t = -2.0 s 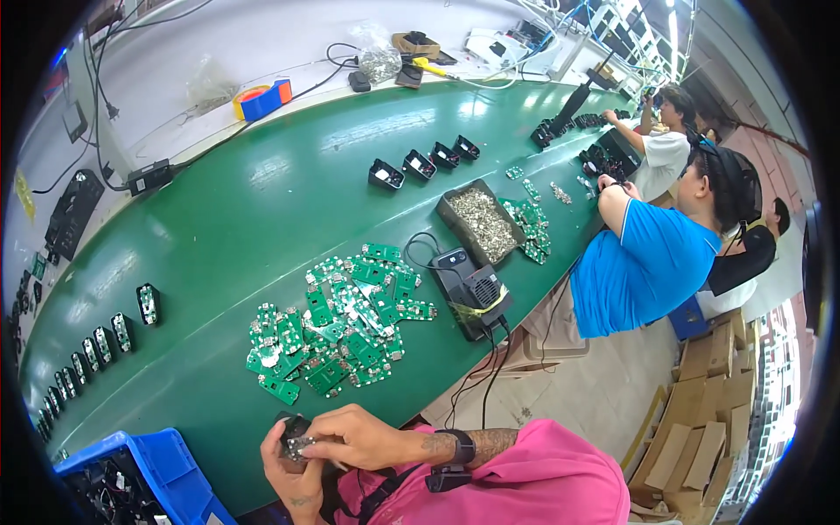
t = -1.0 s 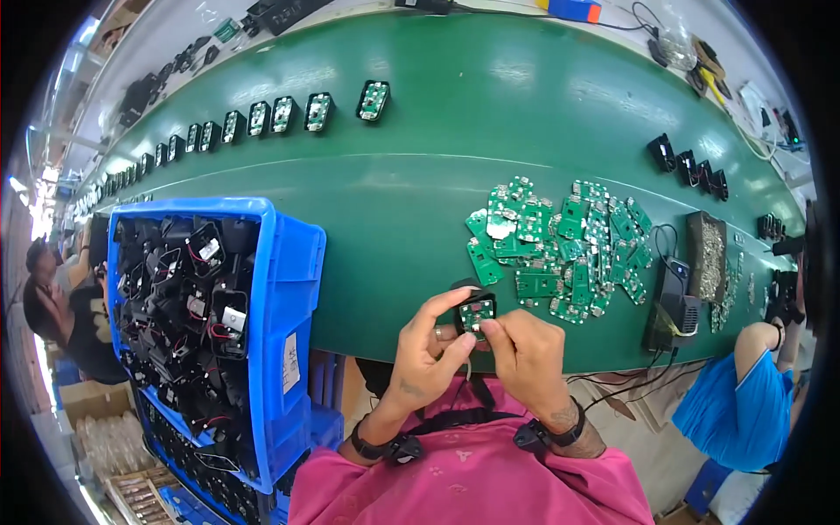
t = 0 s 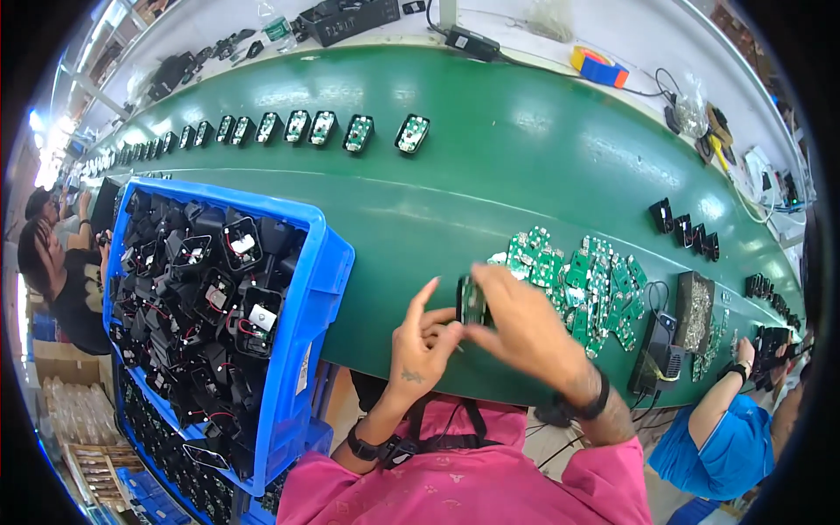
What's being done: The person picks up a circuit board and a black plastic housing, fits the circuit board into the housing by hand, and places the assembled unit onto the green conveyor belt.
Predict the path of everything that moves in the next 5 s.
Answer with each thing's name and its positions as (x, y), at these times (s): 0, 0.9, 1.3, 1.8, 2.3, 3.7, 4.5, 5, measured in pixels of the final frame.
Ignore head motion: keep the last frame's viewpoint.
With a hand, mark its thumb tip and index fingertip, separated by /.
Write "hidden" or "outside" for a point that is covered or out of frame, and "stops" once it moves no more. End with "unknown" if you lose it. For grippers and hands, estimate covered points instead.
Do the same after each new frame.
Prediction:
black housing with green circuit board: (470, 301) (450, 141) stops
black plastic housing: hidden hidden (328, 321) (435, 379) (448, 368) (480, 346) stops
green circuit board: hidden hidden hidden hidden hidden (522, 363) (480, 353) (473, 360)
left hand: (455, 327)/(446, 293) (450, 345)/(448, 333) (382, 356)/(395, 325) (431, 379)/(438, 354) (454, 375)/(455, 345) (493, 376)/(464, 315) (474, 366)/(472, 321) (480, 362)/(473, 320)
right hand: (471, 327)/(475, 266) (242, 273)/(254, 257) (343, 368)/(357, 351) (470, 384)/(474, 381) (532, 340)/(549, 320) (519, 360)/(501, 366) (513, 349)/(512, 338) (486, 360)/(477, 353)

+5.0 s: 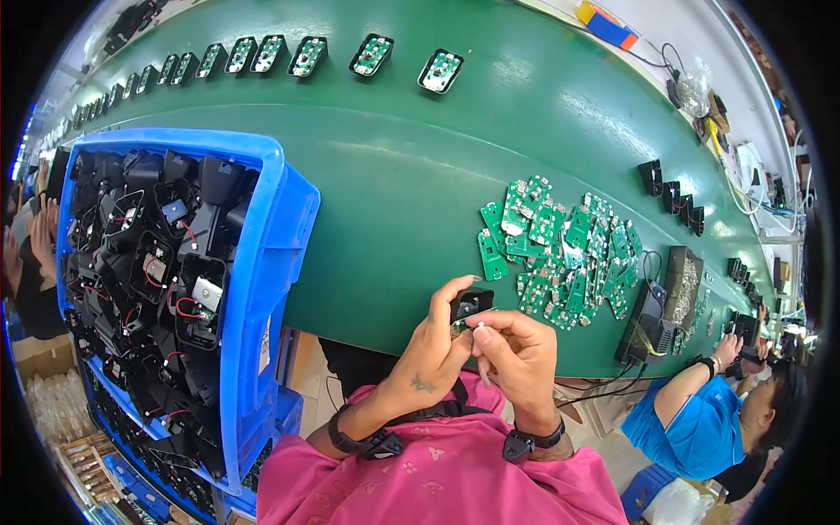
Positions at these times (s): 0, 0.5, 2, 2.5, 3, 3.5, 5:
black plastic housing: (471, 306) (474, 308) (460, 303) (470, 307) (433, 306) (459, 314) (440, 284)
green circuit board: (462, 327) (465, 327) (472, 313) (453, 313) (435, 312) (459, 320) (438, 285)
left hand: (470, 330)/(462, 280) (473, 329)/(465, 279) (459, 337)/(470, 285) (463, 339)/(485, 289) (437, 329)/(434, 267) (456, 338)/(453, 286) (429, 300)/(428, 261)
right hand: (481, 330)/(469, 321) (483, 327)/(472, 324) (477, 336)/(476, 333) (482, 337)/(478, 331) (470, 311)/(470, 309) (480, 309)/(475, 320) (455, 297)/(460, 289)

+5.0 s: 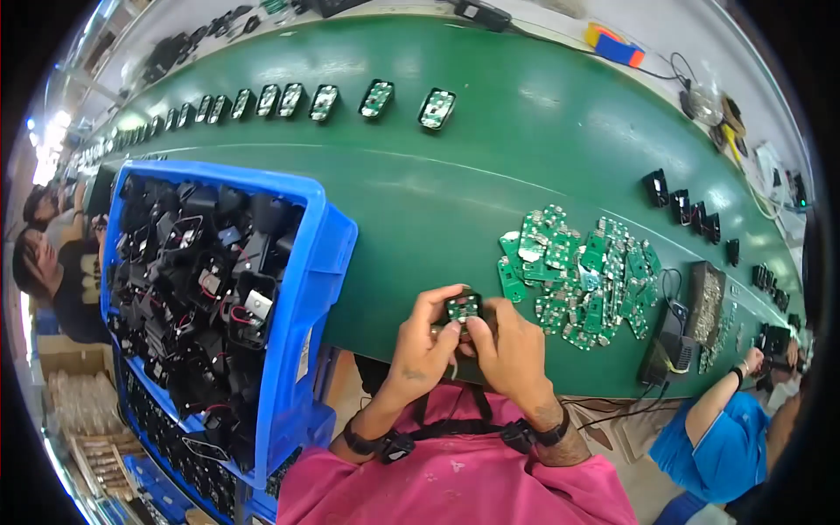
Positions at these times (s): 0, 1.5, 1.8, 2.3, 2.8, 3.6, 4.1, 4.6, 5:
black housing with green circuit board: (437, 108) (437, 108) (437, 108) (415, 138) (405, 197) (426, 110) (407, 107) stops
black plastic housing: (463, 310) (455, 117) stops
green circuit board: (462, 311) (455, 117) stops
black plastic housing: (655, 188) (655, 188) (655, 188) (655, 188) (655, 188) (655, 188) (655, 188) (556, 244) (454, 357)
left hand: (452, 324)/(451, 288) (464, 305)/(463, 288) (459, 305)/(458, 290) (462, 306)/(463, 291) (465, 306)/(465, 290) (466, 305)/(465, 290) (465, 307)/(466, 292) (503, 345)/(470, 287) (476, 382)/(463, 324)
right hand: (476, 321)/(481, 314) (579, 130)/(594, 102) (457, 129)/(466, 80) (416, 161)/(418, 120) (418, 242)/(393, 164) (426, 132)/(431, 83) (623, 164)/(635, 132) (564, 272)/(572, 231) (485, 378)/(490, 373)

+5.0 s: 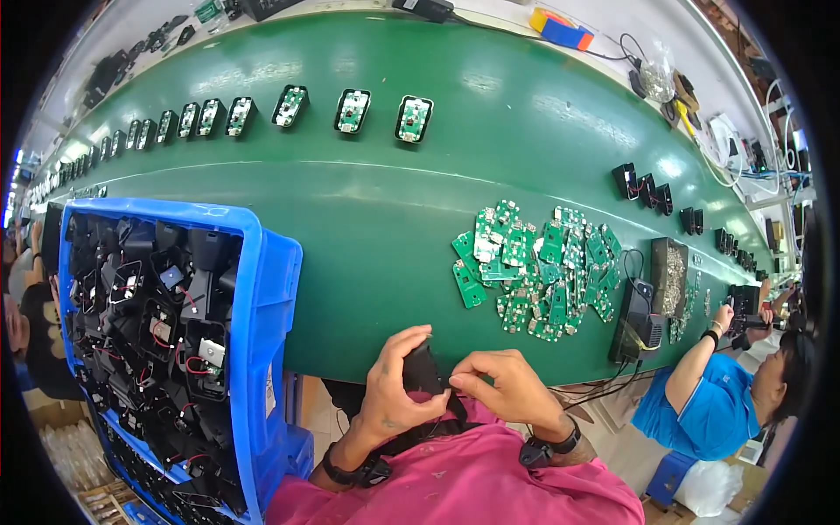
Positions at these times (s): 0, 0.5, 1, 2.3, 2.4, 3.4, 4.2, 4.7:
black plastic housing: (421, 369) (425, 352) (425, 351) (432, 334) (433, 334) (431, 333) (399, 331) (385, 327)
green circuit board: hidden hidden (526, 328) (448, 342) (444, 343) (432, 346) (426, 345) (380, 331)
left hand: (447, 389)/(425, 334) (451, 380)/(425, 325) (459, 377)/(433, 324) (442, 369)/(439, 304) (441, 366)/(439, 304) (439, 352)/(429, 302) (419, 359)/(398, 294) (384, 350)/(361, 301)
right hand: (456, 384)/(459, 378) (506, 327)/(533, 321) (516, 340)/(527, 326) (464, 362)/(466, 332) (462, 361)/(463, 332) (444, 345)/(440, 338) (439, 354)/(442, 355) (404, 329)/(415, 328)

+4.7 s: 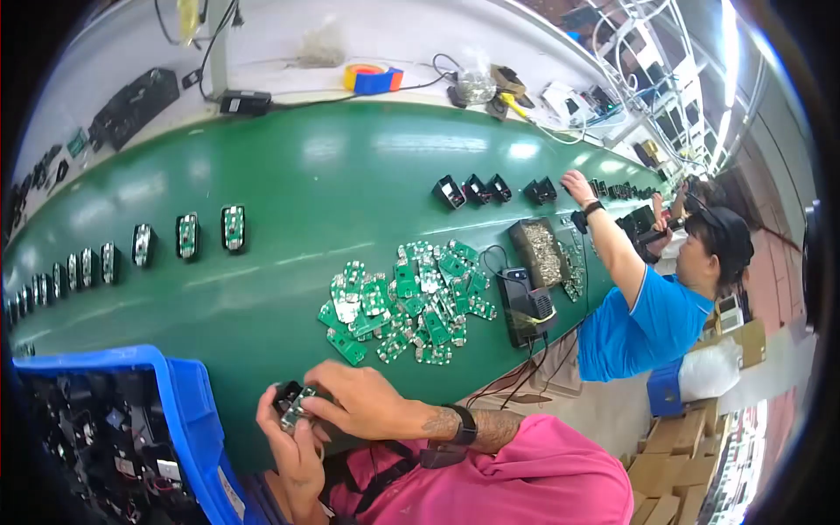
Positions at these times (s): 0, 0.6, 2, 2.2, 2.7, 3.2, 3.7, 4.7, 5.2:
black plastic housing: (290, 400) (300, 408) (266, 422) (282, 401) (280, 409) (269, 415) (264, 419) (275, 220) (263, 219)
green circuit board: (297, 407) (305, 412) (273, 429) (288, 407) (280, 409) (267, 411) (263, 415) (275, 220) (263, 219)
left hand: (308, 421)/(271, 387) (342, 417)/(306, 381) (298, 411)/(269, 385) (313, 416)/(282, 382) (312, 397)/(298, 372) (303, 385)/(284, 359) (298, 385)/(281, 359) (290, 398)/(277, 379) (288, 399)/(278, 382)
right hand: (313, 398)/(323, 394) (340, 400)/(340, 398) (314, 408)/(332, 412) (322, 398)/(341, 402) (318, 386)/(303, 357) (292, 376)/(285, 352) (287, 379)/(281, 360) (295, 233)/(288, 184) (449, 193)/(459, 175)

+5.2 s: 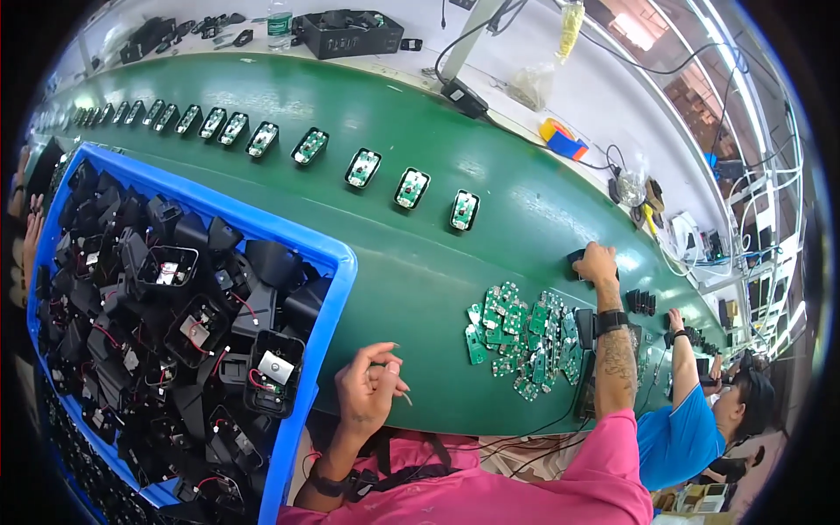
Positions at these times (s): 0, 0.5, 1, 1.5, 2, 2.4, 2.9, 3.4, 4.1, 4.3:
black plastic housing: (579, 264) (433, 382) (431, 381) (448, 382) (455, 365) (445, 379) (427, 344) (438, 354) (449, 355) (455, 359)
green circuit board: hidden hidden hidden (503, 329) (471, 360) (478, 344) (431, 357) (443, 365) (427, 374) (431, 378)
left hand: (393, 365)/(389, 346) (444, 403)/(426, 353) (441, 407)/(418, 356) (476, 406)/(444, 349) (473, 384)/(443, 331) (470, 371)/(435, 321) (444, 378)/(422, 325) (438, 380)/(428, 332) (430, 381)/(423, 340) (436, 384)/(435, 341)
right hand: (577, 266)/(590, 255) (433, 396)/(442, 361) (499, 320)/(511, 293) (523, 319)/(521, 311) (488, 351)/(475, 347) (489, 346)/(482, 336) (446, 381)/(447, 352) (456, 366)/(460, 358) (435, 378)/(441, 368) (437, 381)/(442, 373)

